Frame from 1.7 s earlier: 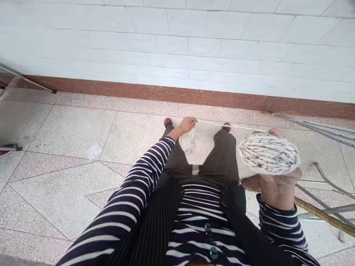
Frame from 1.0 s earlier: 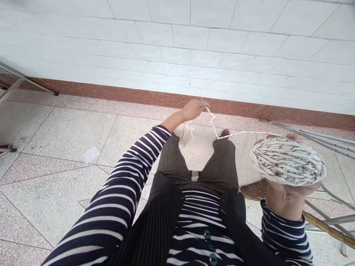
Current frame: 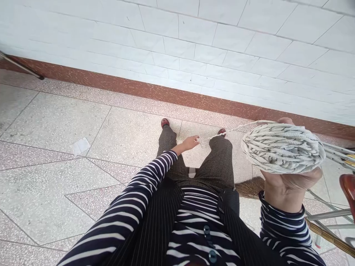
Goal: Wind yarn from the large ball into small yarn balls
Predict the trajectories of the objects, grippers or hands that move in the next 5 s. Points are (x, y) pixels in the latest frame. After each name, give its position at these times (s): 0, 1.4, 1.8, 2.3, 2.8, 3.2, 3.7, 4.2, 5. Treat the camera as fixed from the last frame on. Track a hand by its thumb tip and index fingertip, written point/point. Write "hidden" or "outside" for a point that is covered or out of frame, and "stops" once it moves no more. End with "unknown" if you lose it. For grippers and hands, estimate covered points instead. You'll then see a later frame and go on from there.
white-grey yarn ball with trailing strand: (283, 149) (333, 126) (336, 118) (340, 117) (334, 116) (336, 121) (324, 116) (306, 113) (257, 106)
left hand: (199, 143)/(199, 138) (191, 137)/(190, 138) (195, 125)/(195, 125) (195, 134)/(194, 133) (188, 141)/(190, 139) (187, 135)/(189, 133) (194, 154)/(196, 156) (179, 138)/(183, 141) (222, 135)/(221, 140)
right hand: (303, 155)/(306, 133) (338, 136)/(342, 130) (337, 132)/outside (345, 133)/outside (334, 130)/(336, 121) (336, 131)/outside (320, 121)/(337, 119) unknown

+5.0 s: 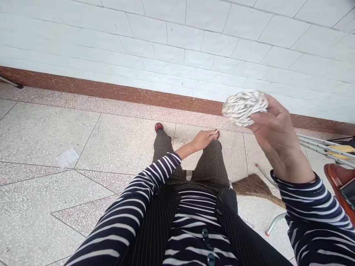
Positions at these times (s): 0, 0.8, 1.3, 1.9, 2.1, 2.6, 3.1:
white-grey yarn ball with trailing strand: (245, 107) (296, 111) (237, 124) (229, 144) (222, 144) (236, 135) (232, 119)
left hand: (216, 137)/(216, 141) (193, 138)/(196, 136) (207, 136)/(208, 142) (199, 147)/(201, 148) (210, 146)/(214, 141) (197, 141)/(197, 145) (199, 151)/(200, 156)
right hand: (250, 116)/(256, 95) (292, 126)/(307, 100) (242, 127)/(241, 119) (235, 148)/(232, 136) (226, 148)/(222, 135) (243, 139)/(240, 126) (227, 125)/(235, 112)

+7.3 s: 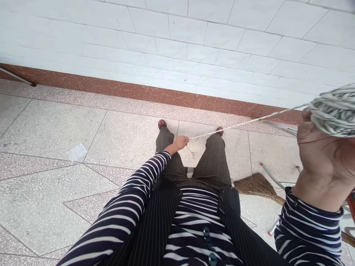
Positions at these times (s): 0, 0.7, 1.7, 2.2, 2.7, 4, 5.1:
white-grey yarn ball with trailing strand: hidden (259, 111) hidden hidden (327, 90) (216, 134) (212, 137)
left hand: (189, 140)/(189, 145) (221, 134)/(220, 140) (186, 129)/(184, 133) (183, 128)/(183, 130) (183, 131)/(185, 133) (205, 139)/(203, 143) (204, 142)/(202, 147)

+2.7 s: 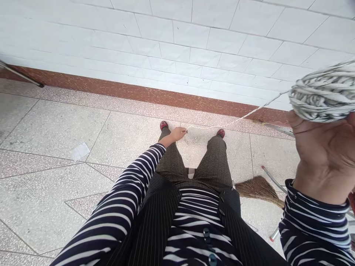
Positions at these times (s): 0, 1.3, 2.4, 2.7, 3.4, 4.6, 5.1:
white-grey yarn ball with trailing strand: (325, 93) (218, 135) (213, 139) (207, 154) (225, 162) (258, 152) (271, 139)
left hand: (185, 133)/(187, 135) (206, 140)/(204, 144) (206, 143)/(204, 148) (206, 143)/(205, 145) (199, 150)/(201, 146) (190, 123)/(190, 120) (194, 134)/(195, 129)
right hand: (344, 112)/(300, 98) (214, 141)/(216, 130) (210, 145)/(211, 134) (211, 155)/(204, 146) (231, 168)/(224, 150) (263, 157)/(263, 143) (278, 148)/(280, 140)

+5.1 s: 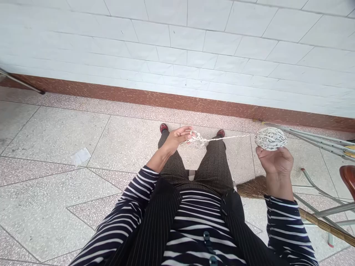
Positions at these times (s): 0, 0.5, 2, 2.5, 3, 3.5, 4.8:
white-grey yarn ball with trailing strand: (271, 138) (283, 129) (285, 142) (283, 144) (282, 142) (278, 137) (295, 137)
left hand: (193, 135)/(194, 130) (201, 175)/(206, 179) (218, 167)/(218, 168) (209, 170)/(214, 171) (207, 159)/(208, 155) (208, 156)/(208, 156) (218, 163)/(219, 160)
right hand: (278, 147)/(279, 138) (289, 138)/(294, 128) (291, 151)/(297, 141) (289, 152)/(289, 147) (288, 150)/(289, 148) (283, 145)/(286, 142) (303, 146)/(308, 134)

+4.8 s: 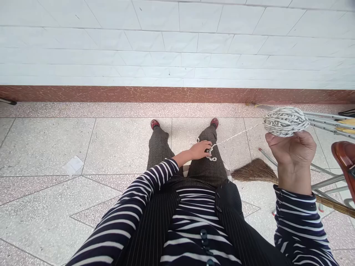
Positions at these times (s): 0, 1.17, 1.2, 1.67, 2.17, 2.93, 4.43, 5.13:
white-grey yarn ball with trailing strand: (286, 122) (302, 103) (303, 102) (310, 87) (287, 100) (338, 72) (347, 116) (329, 90)
left hand: (211, 156)/(212, 152) (179, 134)/(175, 140) (179, 135)/(177, 140) (187, 130)/(187, 139) (165, 116)/(167, 123) (160, 122)/(160, 125) (202, 131)/(202, 135) (205, 145)/(208, 143)
right hand: (294, 132)/(299, 117) (308, 112)/(329, 100) (311, 111)/(330, 97) (316, 102)/(320, 85) (297, 103)/(296, 96) outside outside (350, 103)/outside

